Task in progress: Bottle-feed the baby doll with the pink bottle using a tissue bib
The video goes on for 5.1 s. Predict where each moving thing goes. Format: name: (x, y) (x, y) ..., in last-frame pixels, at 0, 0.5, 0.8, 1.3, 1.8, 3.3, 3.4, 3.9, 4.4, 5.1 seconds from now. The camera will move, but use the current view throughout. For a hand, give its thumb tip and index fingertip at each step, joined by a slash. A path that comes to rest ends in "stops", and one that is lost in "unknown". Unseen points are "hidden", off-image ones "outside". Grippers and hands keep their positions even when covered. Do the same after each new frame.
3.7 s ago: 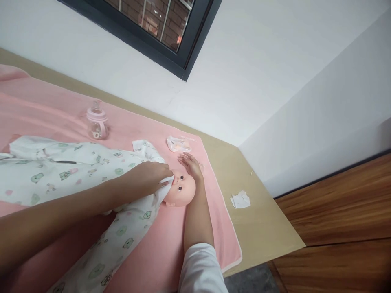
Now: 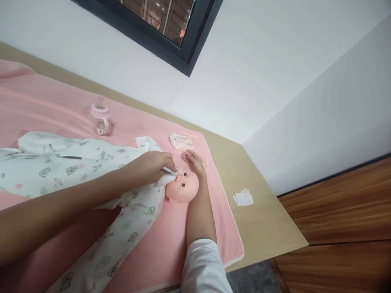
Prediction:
white tissue: (169, 176) (169, 178) (169, 175) (169, 173) (171, 172) (169, 164) (164, 156) (154, 145) (158, 145) (178, 141)
left hand: (162, 170)/(169, 177) (162, 173)/(165, 181) (165, 172)/(166, 177) (163, 166)/(166, 173) (161, 164)/(166, 172) (157, 156)/(167, 163) (154, 148)/(166, 151) (155, 144)/(159, 146) (149, 142)/(159, 144) (116, 107)/(116, 109)
right hand: (187, 153)/(187, 150) (187, 153)/(187, 150) (187, 153)/(187, 150) (187, 153)/(187, 151) (187, 153)/(187, 150) (187, 153)/(187, 151) (187, 154)/(187, 151) (175, 142)/(174, 125) (159, 148)/(159, 142) (187, 132)/(199, 118)

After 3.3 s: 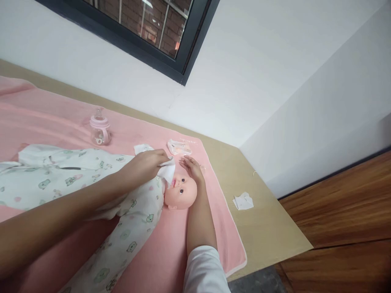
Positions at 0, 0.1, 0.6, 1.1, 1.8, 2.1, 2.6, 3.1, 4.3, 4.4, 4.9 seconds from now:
white tissue: (167, 170) (162, 162) (152, 153) (156, 153) (175, 147) (190, 142) (180, 138) (180, 145) stops
pink baby bottle: (100, 129) (100, 129) (100, 129) (100, 129) (100, 129) (100, 129) (100, 129) (100, 129) (96, 127) (97, 128) (102, 108)
clear bottle cap: hidden hidden hidden hidden hidden (197, 168) (197, 168) (197, 168) (202, 169) (202, 169) (208, 160)
left hand: (155, 164)/(165, 169) (151, 156)/(163, 158) (152, 152)/(156, 154) (147, 150)/(156, 151) (114, 118)/(114, 120) (101, 116)/(96, 119) (79, 111)/(76, 114) (96, 131)/(104, 131) (93, 135)/(82, 131) (92, 136)/(82, 132) (89, 102)/(88, 108)
right hand: (185, 159)/(185, 156) (185, 159)/(185, 156) (172, 149)/(170, 133) (156, 155)/(156, 150) (183, 139)/(194, 125) (194, 139)/(194, 138) (186, 140)/(186, 135) (196, 146)/(194, 143) (201, 167)/(209, 165) (201, 167)/(208, 165) (203, 157)/(211, 156)

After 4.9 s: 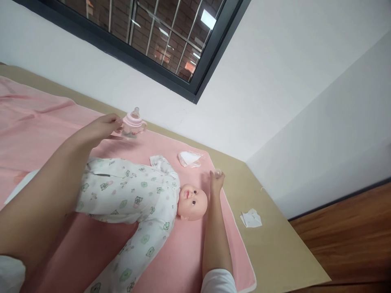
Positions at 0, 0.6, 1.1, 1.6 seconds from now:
pink baby bottle: (132, 125) (167, 174) stops
clear bottle cap: (218, 174) (206, 159) (194, 162) (189, 161)
left hand: (123, 121)/(121, 125) (173, 159)/(159, 165) (173, 163)/(161, 169) (173, 159)/(161, 163)
right hand: (212, 170)/(219, 169) (203, 161)/(212, 142) (188, 172)/(196, 148) (184, 183)/(196, 145)

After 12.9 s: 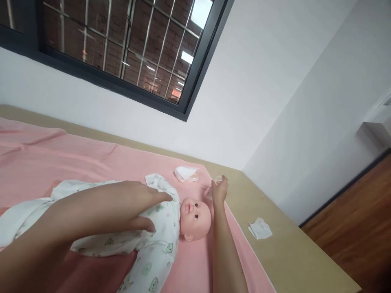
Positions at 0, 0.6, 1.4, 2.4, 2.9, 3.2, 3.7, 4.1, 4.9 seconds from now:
pink baby bottle: (210, 193) (180, 180) (163, 185) (154, 188) (134, 149) (129, 154) (123, 160) (123, 162) (127, 163)
clear bottle cap: (218, 181) (197, 168) (179, 183) (173, 188) (212, 169) (208, 188) (209, 193) stops
left hand: (149, 221)/(168, 200) (173, 184)/(179, 160) (155, 191)/(164, 186) (147, 190)/(162, 189) (147, 158)/(139, 143) unknown
right hand: (214, 181)/(222, 175) (183, 175)/(196, 154) (161, 191)/(172, 165) (157, 199)/(161, 170) (205, 171)/(212, 160) (208, 189)/(209, 181) (208, 190)/(213, 186) stops

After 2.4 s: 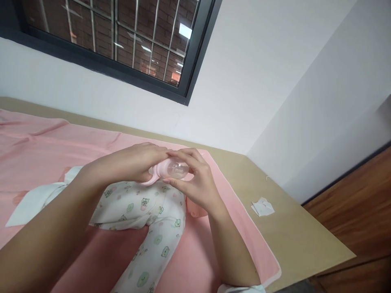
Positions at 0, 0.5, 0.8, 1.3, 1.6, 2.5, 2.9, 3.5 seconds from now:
pink baby bottle: (160, 170) (136, 133) (132, 138) (127, 146) (128, 148) (132, 149) hidden hidden
clear bottle cap: (178, 168) (216, 151) (213, 172) (214, 176) stops
left hand: (153, 172)/(168, 171) (150, 141)/(141, 127) unknown
right hand: (162, 178)/(165, 151) (210, 154)/(217, 142) (213, 173)/(214, 165) (213, 173)/(218, 170) (214, 173)/(217, 170) (214, 173)/(217, 170) (213, 173)/(217, 170) (213, 173)/(221, 169)

